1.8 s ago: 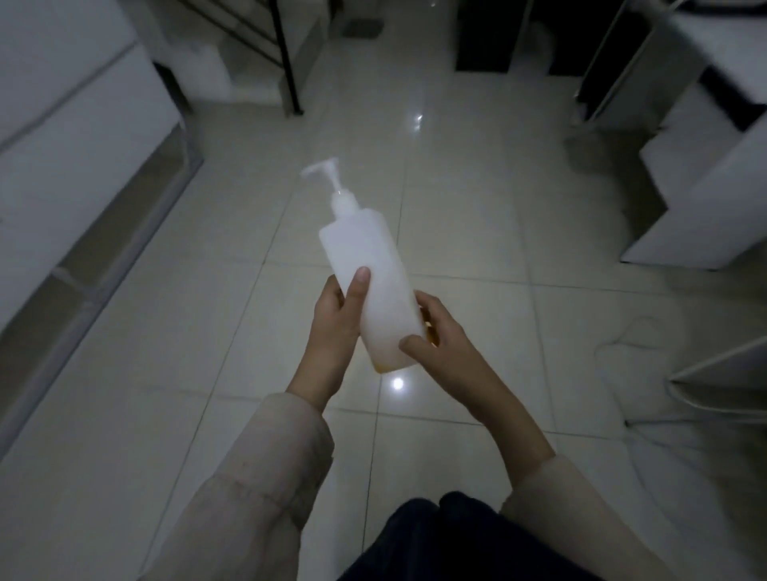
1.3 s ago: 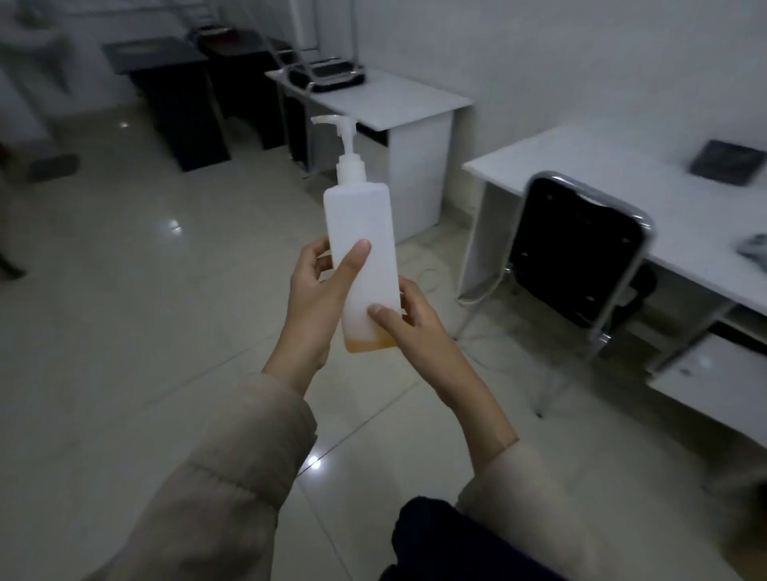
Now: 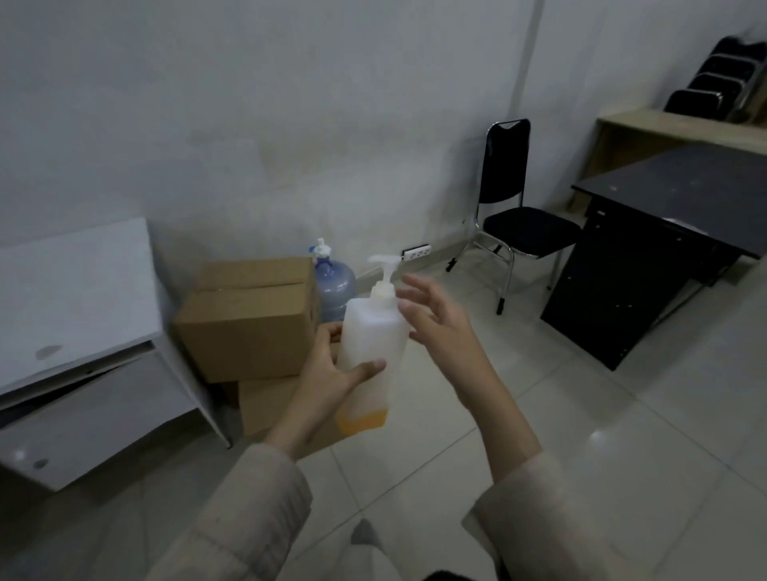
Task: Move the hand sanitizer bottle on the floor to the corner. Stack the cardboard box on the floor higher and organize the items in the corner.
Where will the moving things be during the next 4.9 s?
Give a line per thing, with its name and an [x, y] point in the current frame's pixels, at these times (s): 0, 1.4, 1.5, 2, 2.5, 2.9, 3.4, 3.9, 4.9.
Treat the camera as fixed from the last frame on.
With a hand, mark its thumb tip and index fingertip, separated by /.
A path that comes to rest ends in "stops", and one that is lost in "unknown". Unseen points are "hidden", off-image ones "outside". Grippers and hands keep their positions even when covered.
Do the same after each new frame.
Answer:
pump bottle with orange liquid: [369, 353] [393, 240] [389, 251] [386, 297] [388, 342] stops
brown cardboard box: [252, 317] [252, 317] [252, 317] [252, 317] [252, 317] [252, 317] [252, 317] [241, 313] [221, 295]
left hand: [385, 358]/[354, 324] [382, 236]/[386, 225] [380, 240]/[380, 234] [380, 283]/[378, 279] [381, 323]/[381, 321] [372, 317]/[372, 315] [318, 270]/[314, 263] [283, 300]/[261, 294] [267, 277]/[253, 264]
right hand: [399, 303]/[396, 279] [389, 208]/[387, 208] [386, 223]/[384, 224] [387, 281]/[385, 282] [389, 329]/[386, 331] [391, 324]/[386, 325] [334, 278]/[327, 279] [290, 281]/[289, 271] [282, 277]/[270, 256]

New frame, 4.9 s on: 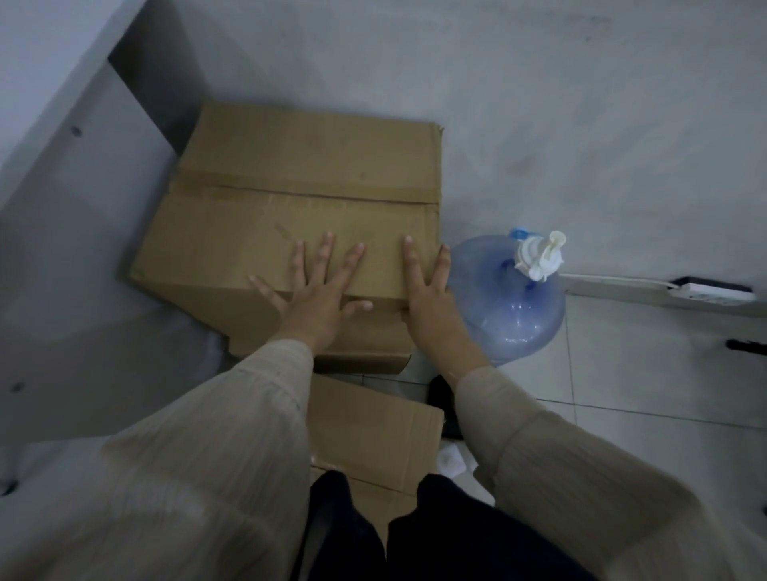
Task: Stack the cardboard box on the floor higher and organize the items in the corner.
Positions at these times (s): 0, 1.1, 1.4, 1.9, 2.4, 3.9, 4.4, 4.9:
brown cardboard box: [300, 228] [303, 251] stops
brown cardboard box: [372, 443] [315, 484] [323, 472] [331, 481] outside [287, 68] [278, 82] [285, 92]
left hand: [372, 296]/[361, 240] [265, 452]/[263, 417] [254, 475]/[228, 451] [268, 490]/[232, 447] outside outside outside [74, 286]/[48, 234]
right hand: [411, 305]/[413, 238] [376, 477]/[413, 430] [385, 520]/[420, 490] [403, 540]/[434, 509] outside outside outside [440, 255]/[541, 210]

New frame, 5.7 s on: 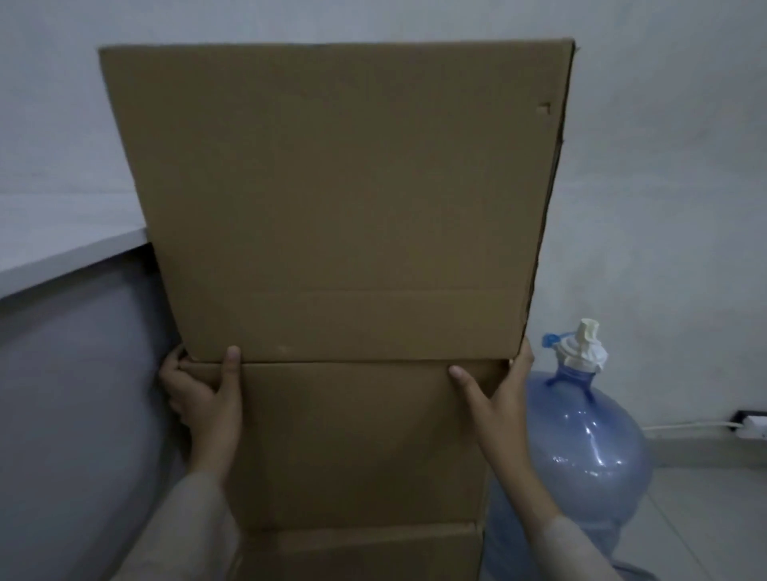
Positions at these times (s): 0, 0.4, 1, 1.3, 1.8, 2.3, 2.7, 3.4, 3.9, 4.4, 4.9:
brown cardboard box: [354, 443] [358, 431] [360, 439] [365, 449] [362, 442] [361, 417] [368, 411] [360, 409] [353, 408] [362, 406] [359, 457]
left hand: [233, 349]/[184, 349] [242, 351]/[212, 347] [241, 354]/[210, 345] [242, 352]/[212, 343] [275, 461]/[218, 457] [300, 502]/[237, 500] [293, 492]/[237, 499] [264, 501]/[231, 498] [277, 509]/[245, 493] [296, 512]/[246, 497] [306, 537]/[254, 537]
right hand: [450, 368]/[510, 327] [462, 370]/[518, 338] [479, 374]/[528, 344] [465, 394]/[528, 355] [447, 494]/[495, 437] [444, 521]/[493, 477] [439, 523]/[493, 475] [437, 524]/[479, 482] [440, 524]/[487, 479] [452, 528]/[496, 477] [466, 547]/[476, 506]

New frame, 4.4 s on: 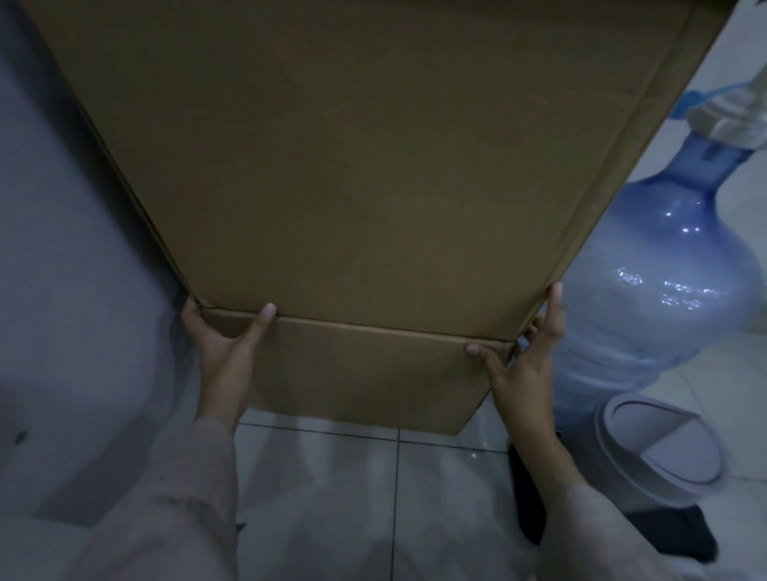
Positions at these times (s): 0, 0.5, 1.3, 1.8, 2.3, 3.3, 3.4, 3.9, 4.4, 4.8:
white pump bottle: hidden hidden outside outside [419, 507] [207, 451] [205, 451] [196, 451] stops
white pump bottle: hidden hidden outside outside outside [227, 385] stops
brown cardboard box: [366, 168] [366, 229] stops
left hand: [271, 306]/[206, 282] [285, 335]/[221, 328] [558, 489]/[540, 435] outside/[633, 572] [427, 527]/[410, 462] [211, 468]/[173, 435] [211, 468]/[171, 436] [243, 501]/[185, 469] [303, 527]/[290, 494] [530, 537]/[550, 536]
right hand: [470, 343]/[557, 282] [480, 365]/[511, 318] [721, 512]/[685, 476] outside/[750, 558] outside/[517, 512] [218, 414]/[223, 369] [228, 414]/[226, 375] [251, 467]/[259, 417] [345, 486]/[334, 453] [586, 531]/[560, 508]

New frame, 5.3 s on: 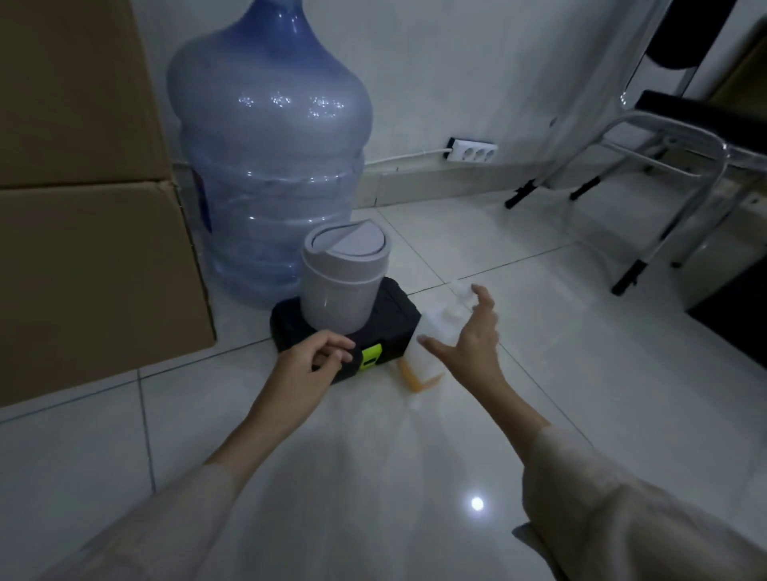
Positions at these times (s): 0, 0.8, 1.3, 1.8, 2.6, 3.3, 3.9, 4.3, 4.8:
pump bottle with orange liquid: [434, 341] [108, 417] outside outside outside outside stops
small gray swing-lid bin: [343, 276] [343, 276] [343, 276] [343, 276] [343, 276] [343, 276] [339, 276] [255, 302] [186, 357]
left hand: [337, 350]/[357, 350] [152, 423]/[129, 370] outside outside outside [155, 375]/[165, 372] [265, 307]/[271, 293] [208, 297]/[202, 282] [155, 362]/[141, 343]
right hand: [420, 338]/[467, 290] [126, 442]/[105, 384] outside outside outside [205, 288]/[186, 275] [361, 254]/[361, 260] [291, 286]/[281, 281] [219, 326]/[207, 321]

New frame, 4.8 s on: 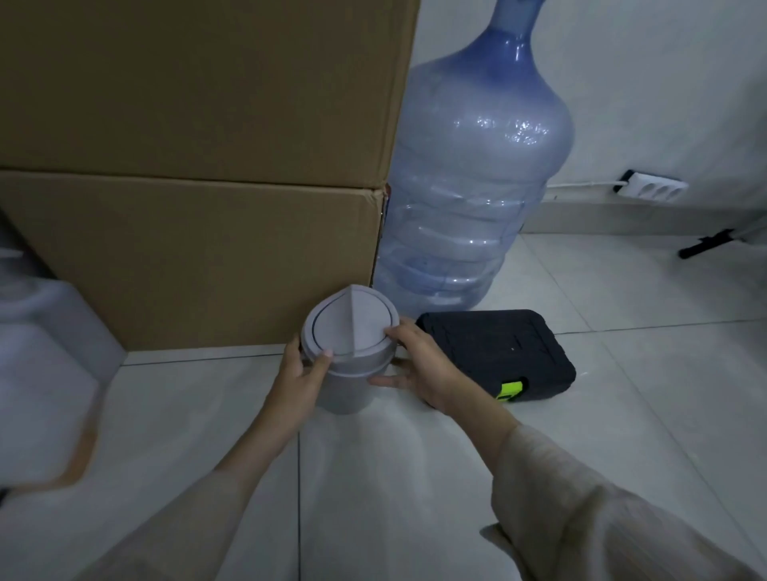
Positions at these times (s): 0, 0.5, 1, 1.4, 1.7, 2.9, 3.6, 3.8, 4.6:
black tool case with green latch: [497, 355] [487, 352] [485, 349] [491, 384] [474, 447] [179, 424] [197, 383] [190, 385] [197, 377]
left hand: [331, 346]/[318, 326] [385, 423]/[399, 419] [446, 393]/[437, 343] [429, 432]/[429, 372] [407, 516]/[400, 431] [133, 492]/[120, 440] [132, 446]/[130, 387] [170, 443]/[161, 386] [219, 369]/[210, 350]
right hand: [386, 327]/[375, 320] [484, 359]/[494, 344] [507, 357]/[559, 341] [525, 397]/[565, 394] [519, 456]/[546, 449] [284, 444]/[283, 383] [316, 419]/[310, 411] [368, 391]/[382, 368] [294, 402]/[289, 411]

